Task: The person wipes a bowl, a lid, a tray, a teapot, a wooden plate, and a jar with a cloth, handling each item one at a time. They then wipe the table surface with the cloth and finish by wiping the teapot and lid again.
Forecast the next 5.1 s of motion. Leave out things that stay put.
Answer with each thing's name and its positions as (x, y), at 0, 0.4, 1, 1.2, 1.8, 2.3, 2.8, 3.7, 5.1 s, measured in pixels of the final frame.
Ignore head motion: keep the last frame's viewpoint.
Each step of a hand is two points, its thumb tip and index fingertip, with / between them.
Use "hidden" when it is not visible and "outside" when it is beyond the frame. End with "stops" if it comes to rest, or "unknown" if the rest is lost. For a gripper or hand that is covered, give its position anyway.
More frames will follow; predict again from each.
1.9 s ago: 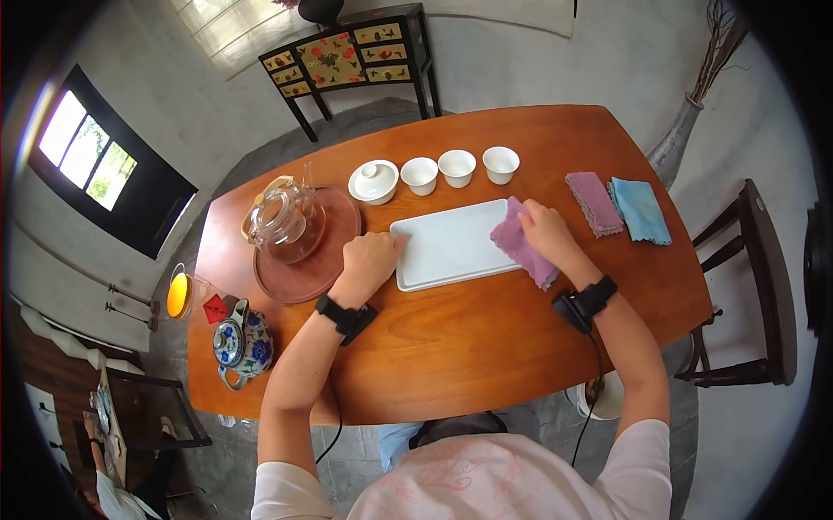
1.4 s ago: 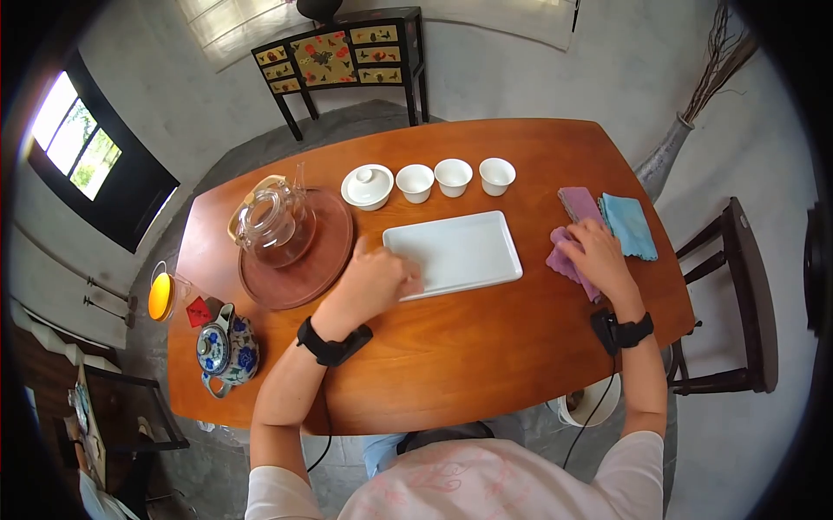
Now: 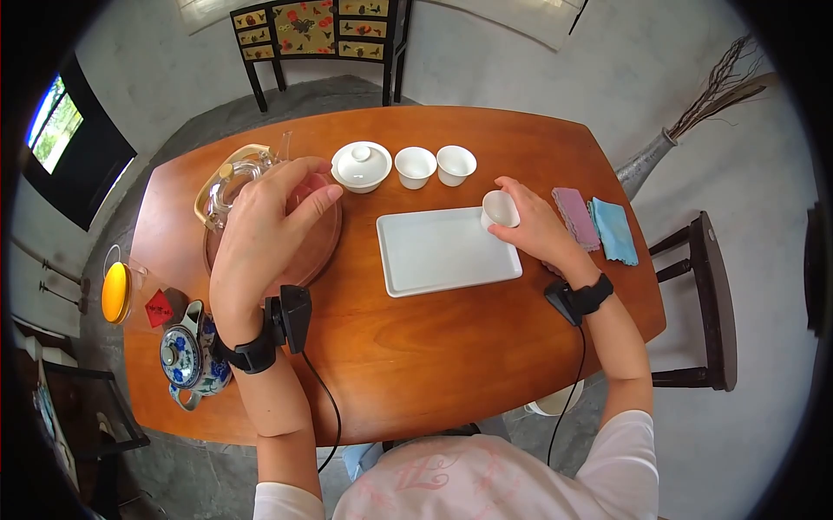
white teacup: (456, 165) (456, 165) (452, 162) (487, 146) (511, 252) (506, 254) (481, 245) (452, 216) (461, 220)
white teacup: (415, 166) (415, 166) (415, 166) (415, 166) (415, 166) (415, 166) (415, 166) (415, 166) (516, 246)
left hand: (335, 188)/(320, 170) (329, 189)/(317, 169) (321, 186)/(309, 167) (323, 186)/(313, 168) (355, 197)/(343, 178) (355, 199)/(345, 177) (356, 200)/(343, 180) (339, 201)/(333, 175) (329, 195)/(319, 172)
right hand: (495, 227)/(501, 182) (491, 219)/(501, 177) (451, 177)/(467, 158) (481, 165)/(505, 146) (501, 269)/(529, 250) (497, 271)/(521, 249) (472, 267)/(496, 241) (445, 239)/(468, 217) (504, 263)/(536, 237)

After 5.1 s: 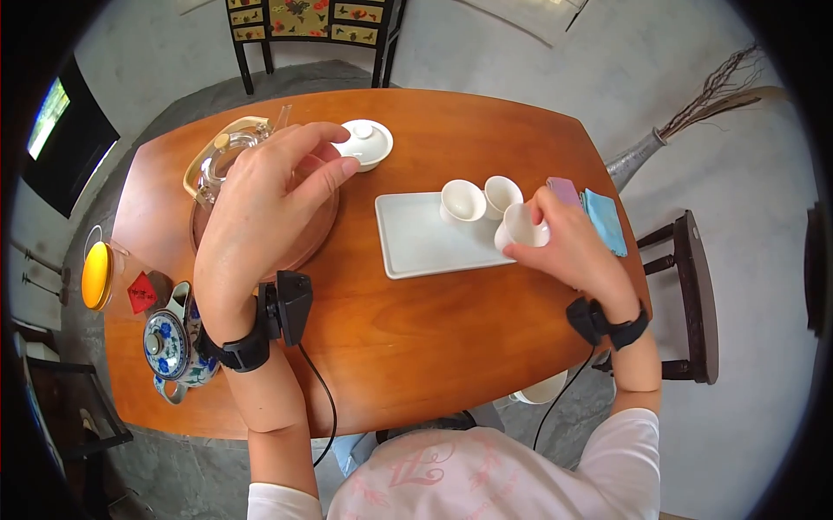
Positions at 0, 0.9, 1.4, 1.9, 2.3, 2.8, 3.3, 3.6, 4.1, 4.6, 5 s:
white rectangular tray: (445, 234) (445, 234) (445, 234) (445, 234) (445, 234) (445, 234) (445, 234) (445, 234) (446, 237) (448, 188) (455, 169)
white teacup: (502, 196) (502, 196) (502, 196) (502, 196) (502, 196) (502, 196) (502, 196) (502, 196) (494, 194) (491, 150) (496, 136)
white teacup: (462, 203) (462, 203) (462, 203) (462, 203) (462, 203) (462, 203) (462, 203) (462, 203) (454, 201) (455, 153) (460, 136)
white teacup: (522, 229) (498, 237) (500, 238) (500, 238) (500, 238) (500, 238) (500, 238) (500, 238) (494, 237) (490, 183) (493, 164)
white lidded bowl (gaiwan): (364, 144) (364, 144) (364, 144) (373, 139) (377, 134) (412, 226) (420, 228) (413, 230) (407, 229) (415, 170) (423, 148)
left hand: (348, 162)/(335, 139) (364, 168)/(350, 145) (355, 159)/(343, 135) (387, 172)/(380, 115) (393, 167)/(385, 111) (431, 266)/(440, 190) (443, 267)/(446, 181) (378, 223)/(363, 193) (395, 265)/(389, 264) (399, 200)/(395, 203) (404, 175)/(402, 177)
right hand: (512, 245)/(544, 220) (482, 255)/(515, 230) (569, 201)/(580, 198) (604, 202)/(599, 202) (614, 204)/(610, 205) (606, 203)/(602, 203) (594, 202)/(591, 203) (560, 214)/(555, 220) (513, 238)/(514, 238) (510, 188)/(503, 187) (511, 170)/(505, 166)

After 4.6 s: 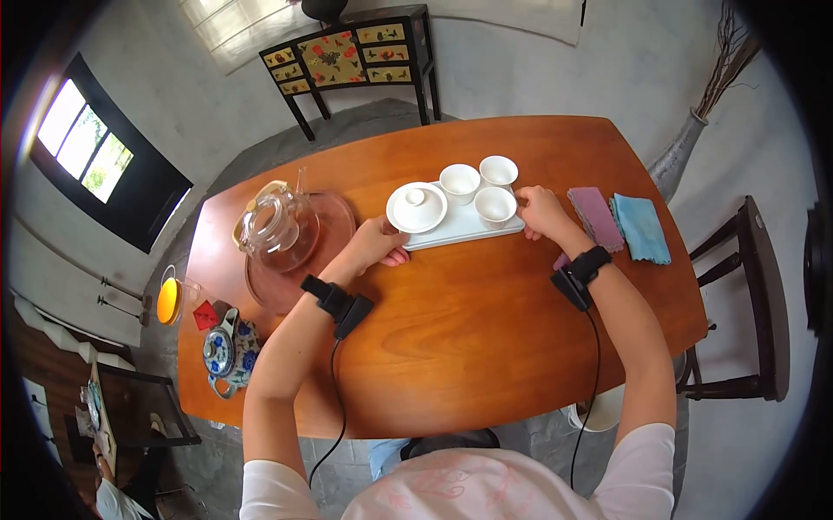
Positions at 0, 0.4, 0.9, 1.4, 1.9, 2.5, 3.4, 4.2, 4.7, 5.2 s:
white rectangular tray: (459, 217) (466, 197) stops
purple wiping cloth: (564, 261) (564, 261) (564, 261) (564, 261) (564, 261) (584, 268) (600, 300) (425, 254) (460, 194) (411, 293)
white teacup: (498, 173) (504, 157) stops
white teacup: (459, 183) (466, 165) stops
white teacup: (495, 207) (500, 187) stops
white lidded bowl (gaiwan): (416, 207) (425, 185) stops
blue floral porcelain teapot: (233, 352) (233, 352) (233, 352) (238, 352) (271, 338) (449, 296) (445, 297) (376, 322) stops
blue floral teapot lid: (217, 351) (217, 351) (217, 351) (224, 347) (253, 329) (434, 274) (426, 279) (431, 288) (416, 230) (377, 221)
left hand: (406, 236)/(406, 238) (413, 212)/(415, 213) (333, 325)/(322, 285) (215, 381)/(223, 384) (238, 369)/(247, 379) (392, 299)/(394, 314) (391, 310)/(396, 312) (426, 294)/(419, 271) (399, 242)/(387, 221) (357, 234)/(335, 204)
right hand: (520, 209)/(515, 208) (521, 189)/(518, 185) (533, 193)/(529, 190) (462, 306)/(460, 301) (508, 314)/(513, 311) (602, 273)/(609, 256) (613, 288)/(610, 285) (458, 281)/(439, 252) (481, 254)/(465, 222) (447, 302)/(418, 270)

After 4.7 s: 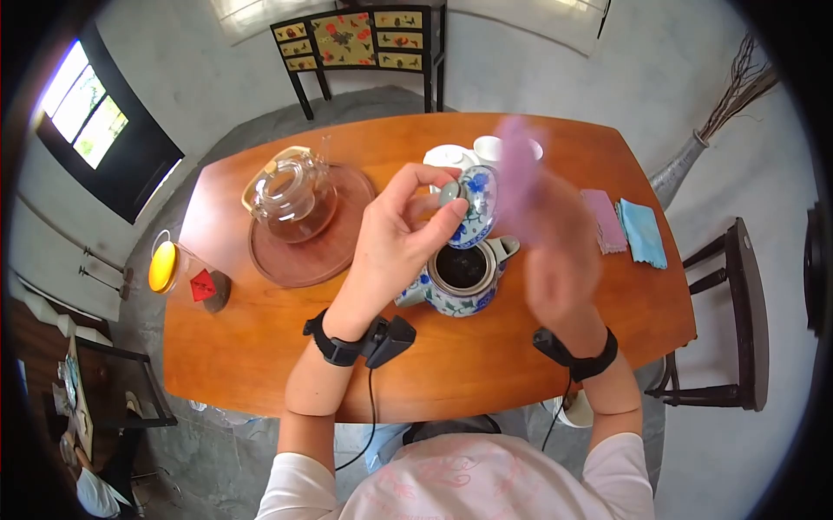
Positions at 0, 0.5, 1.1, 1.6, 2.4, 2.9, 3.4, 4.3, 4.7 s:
purple wiping cloth: (518, 175) (462, 267) (518, 197) (446, 166) (489, 167) (433, 179) (466, 158) (477, 166) (439, 184)
blue floral teapot lid: (469, 205) (433, 186) (470, 177) (451, 218) (461, 188) (397, 159) (429, 182) (441, 191) (405, 163)
left hand: (464, 212)/(452, 190) (431, 197)/(411, 163) (458, 210)/(444, 162) (433, 213)/(443, 203) (465, 230)/(454, 196) (376, 179)/(413, 173) (403, 181)/(437, 167) (432, 204)/(449, 174) (372, 180)/(411, 170)
right hand: (544, 232)/(533, 199) (508, 275)/(486, 241) (511, 185)/(510, 144) (483, 213)/(458, 176) (504, 177)/(498, 134) (442, 229)/(428, 202) (480, 173)/(466, 141) (482, 178)/(478, 138) (436, 245)/(425, 217)

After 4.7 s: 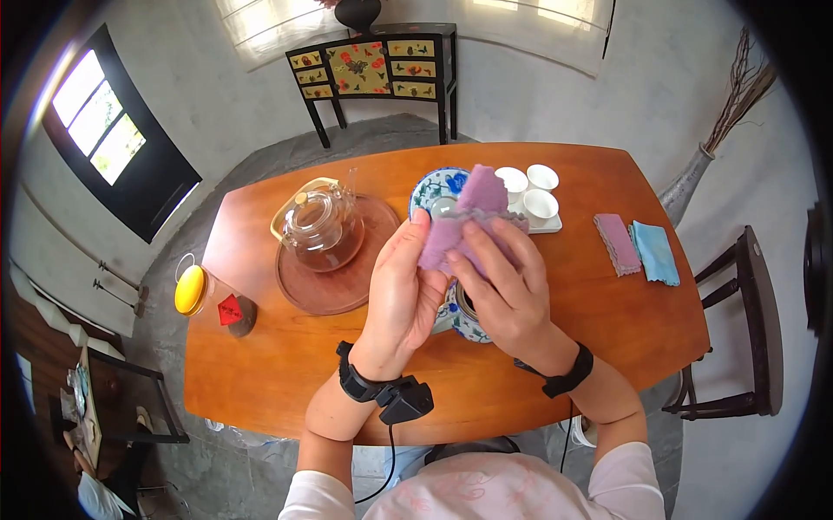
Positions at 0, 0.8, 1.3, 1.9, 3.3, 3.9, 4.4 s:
purple wiping cloth: (469, 218) (608, 217) (614, 226) (574, 309) (518, 317) (521, 313) (516, 300)
blue floral porcelain teapot: (466, 316) (466, 316) (466, 316) (475, 305) (468, 298) (468, 301) (476, 306)
blue floral teapot lid: (442, 201) (493, 283) (493, 291) (503, 295) stops
left hand: (410, 216)/(445, 206) (493, 264)/(492, 262) (489, 274)/(484, 264) (502, 326)/(511, 263) (502, 327)/(495, 264) (510, 343)/(498, 261) (514, 331)/(501, 277)
right hand: (469, 276)/(460, 251) (625, 216)/(623, 197) (631, 227)/(629, 210) (580, 307)/(581, 285) (522, 312)/(523, 285) (527, 305)/(523, 282) (523, 305)/(516, 279)

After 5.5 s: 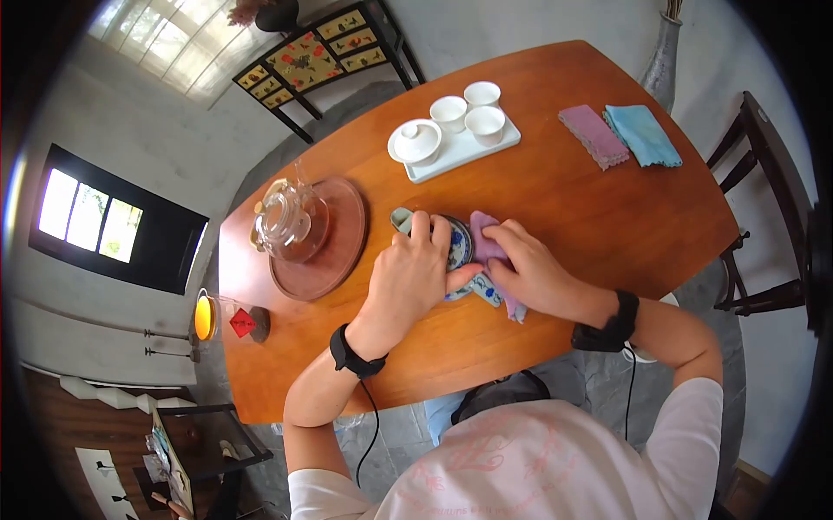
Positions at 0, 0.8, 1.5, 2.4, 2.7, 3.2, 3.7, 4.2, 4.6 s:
purple wiping cloth: (492, 253) (488, 230) (515, 239) (471, 228) (470, 193) (474, 222) (457, 233) (477, 251) (468, 233)
blue floral porcelain teapot: (452, 256) (454, 251) (453, 262) (436, 234) (437, 236) (439, 239) (431, 242) (440, 246) (430, 251)
blue floral teapot lid: (449, 243) (450, 239) (444, 250) (429, 220) (427, 225) (426, 228) (423, 228) (431, 229) (422, 235)
left hand: (478, 269)/(432, 229) (478, 262)/(430, 232) (439, 284)/(469, 222) (441, 256)/(429, 193) (432, 257)/(430, 195) (431, 266)/(438, 203) (450, 264)/(430, 199) (464, 250)/(417, 211) (438, 274)/(421, 204)
right hand: (495, 255)/(484, 230) (452, 209)/(432, 216) (520, 219)/(504, 201) (471, 218)/(463, 204) (484, 186)/(471, 164) (479, 223)/(466, 205) (463, 238)/(455, 211) (480, 242)/(485, 239) (472, 229)/(457, 215)

